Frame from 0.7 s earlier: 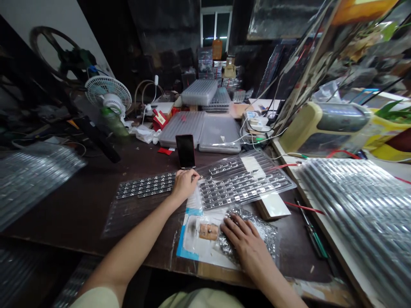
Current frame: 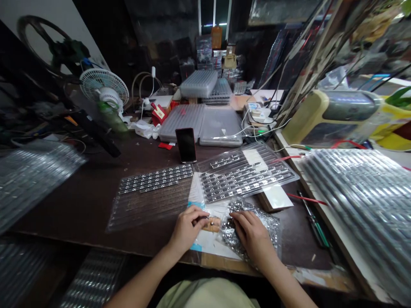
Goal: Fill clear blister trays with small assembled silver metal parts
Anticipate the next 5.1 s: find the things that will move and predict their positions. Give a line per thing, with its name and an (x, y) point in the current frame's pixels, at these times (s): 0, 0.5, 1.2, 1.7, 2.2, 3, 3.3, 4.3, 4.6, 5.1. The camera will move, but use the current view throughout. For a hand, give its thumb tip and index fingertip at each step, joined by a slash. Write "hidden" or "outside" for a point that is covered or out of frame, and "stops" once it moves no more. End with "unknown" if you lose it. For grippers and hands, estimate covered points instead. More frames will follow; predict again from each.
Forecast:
small silver metal part: (208, 219) (212, 224) (203, 213) (203, 210) (219, 224) (182, 179) (175, 181) hidden hidden hidden
small silver metal part: hidden hidden hidden hidden hidden hidden hidden (199, 174) (202, 210) (211, 223)
left hand: (206, 218)/(210, 216) (212, 224)/(215, 220) (203, 212)/(206, 211) (204, 210)/(207, 209) (220, 225)/(223, 222) (183, 179)/(184, 178) (173, 182)/(178, 181) (199, 175)/(201, 172) (202, 212)/(205, 208) (212, 224)/(214, 220)
right hand: (236, 220)/(230, 218) (235, 221)/(229, 219) (217, 223)/(211, 216) (237, 226)/(230, 223) (237, 221)/(232, 219) (226, 224)/(224, 226) (213, 220)/(211, 222) (238, 226)/(231, 225) (237, 223)/(233, 223) (236, 221)/(230, 219)

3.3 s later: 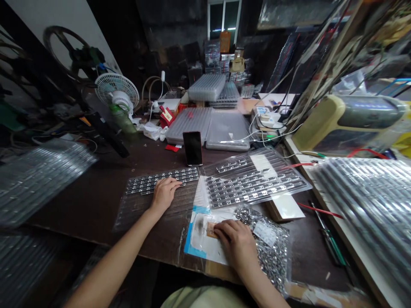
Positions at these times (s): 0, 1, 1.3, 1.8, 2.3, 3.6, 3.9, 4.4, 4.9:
small silver metal part: hidden (205, 178) (207, 215) (217, 230) (208, 219) (209, 215) (225, 231) (224, 232) (193, 182)
left hand: (179, 184)/(183, 184) (205, 179)/(207, 176) (207, 217)/(210, 213) (217, 230)/(220, 227) (210, 220)/(213, 220) (211, 215)/(213, 216) (224, 230)/(227, 227) (225, 233)/(229, 231) (194, 182)/(194, 182)
right hand: (218, 226)/(216, 228) (245, 235)/(237, 233) (244, 231)/(239, 231) (243, 230)/(236, 227) (221, 229)/(220, 230) (239, 230)/(236, 230) (242, 230)/(238, 230) (242, 230)/(240, 231) (236, 233)/(234, 233)

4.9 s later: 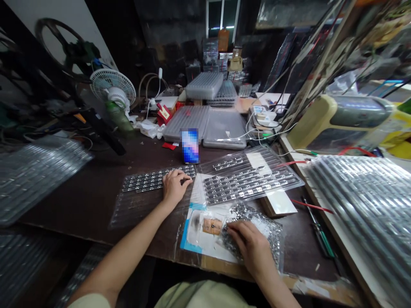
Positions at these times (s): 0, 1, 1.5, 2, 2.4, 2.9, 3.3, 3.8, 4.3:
small silver metal part: hidden (200, 172) (203, 219) (212, 226) (213, 226) (203, 215) (204, 214) (221, 226) (220, 227)
left hand: (191, 180)/(191, 179) (201, 172)/(202, 171) (202, 219)/(204, 216) (213, 227)/(216, 223) (212, 225)/(215, 223) (204, 215)/(207, 213) (204, 214)/(207, 213) (221, 228)/(224, 225) (219, 225)/(222, 224)
right hand: (231, 228)/(229, 228) (213, 225)/(209, 223) (236, 230)/(229, 226) (234, 224)/(229, 221) (234, 224)/(227, 221) (217, 225)/(211, 219) (238, 232)/(229, 226) (238, 224)/(231, 219) (235, 225)/(229, 223)

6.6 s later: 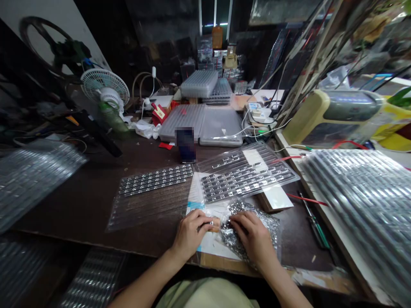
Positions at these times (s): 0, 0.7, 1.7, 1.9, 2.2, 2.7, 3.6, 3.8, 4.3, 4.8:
small silver metal part: (211, 223) (204, 214) (215, 218) (219, 223) (218, 225) (191, 177) hidden hidden hidden hidden
small silver metal part: hidden hidden hidden hidden hidden hidden (203, 168) (194, 193) (211, 222) (212, 223)
left hand: (212, 224)/(216, 220) (203, 212)/(206, 213) (213, 218)/(216, 216) (218, 225)/(222, 222) (219, 227)/(222, 224) (194, 177)/(193, 177) (203, 169)/(205, 167) (194, 194)/(197, 191) (209, 222)/(213, 219) (211, 223)/(216, 222)
right hand: (234, 220)/(231, 219) (211, 222)/(209, 222) (231, 220)/(228, 219) (232, 221)/(231, 221) (235, 220)/(233, 220) (215, 224)/(215, 226) (226, 223)/(216, 213) (238, 229)/(225, 220) (236, 218)/(232, 218) (234, 219)/(228, 218)

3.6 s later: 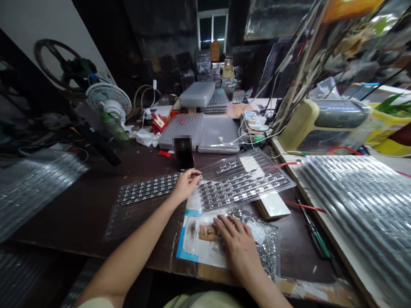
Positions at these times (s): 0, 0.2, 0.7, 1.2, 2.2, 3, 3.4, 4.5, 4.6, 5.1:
small silver metal part: (200, 175) (191, 200) (207, 230) (209, 231) (202, 223) (216, 232) (200, 208) hidden hidden hidden
small silver metal part: hidden hidden hidden hidden hidden hidden hidden hidden (219, 169) (201, 183)
left hand: (200, 176)/(202, 174) (191, 201)/(195, 198) (206, 230)/(210, 227) (208, 231)/(213, 230) (202, 222)/(205, 221) (215, 232)/(219, 230) (201, 207)/(205, 205) (209, 173)/(210, 173) (219, 171)/(219, 171) (200, 185)/(204, 182)
right hand: (223, 231)/(213, 220) (236, 237)/(223, 228) (232, 226)/(229, 225) (231, 226)/(225, 226) (239, 237)/(226, 231) (232, 227)/(226, 224) (233, 227)/(227, 224) (209, 230)/(205, 231) (209, 231)/(206, 230) (237, 236)/(228, 231)

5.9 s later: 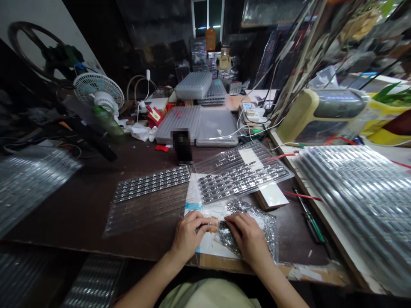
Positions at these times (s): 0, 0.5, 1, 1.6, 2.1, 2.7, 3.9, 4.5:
small silver metal part: (209, 225) (200, 214) (204, 214) (217, 225) (194, 197) hidden hidden hidden
small silver metal part: hidden hidden hidden hidden hidden hidden (210, 224) (202, 215)
left hand: (210, 225)/(214, 222) (200, 214)/(203, 213) (203, 214)/(206, 213) (216, 225)/(219, 222) (195, 199)/(198, 198) (211, 167)/(212, 168) (209, 224)/(213, 221) (200, 214)/(204, 213)
right hand: (229, 221)/(226, 222) (210, 222)/(207, 222) (232, 227)/(221, 218) (233, 223)/(229, 223) (233, 222)/(227, 222) (209, 222)/(207, 223) (232, 221)/(227, 221) (208, 222)/(205, 222)

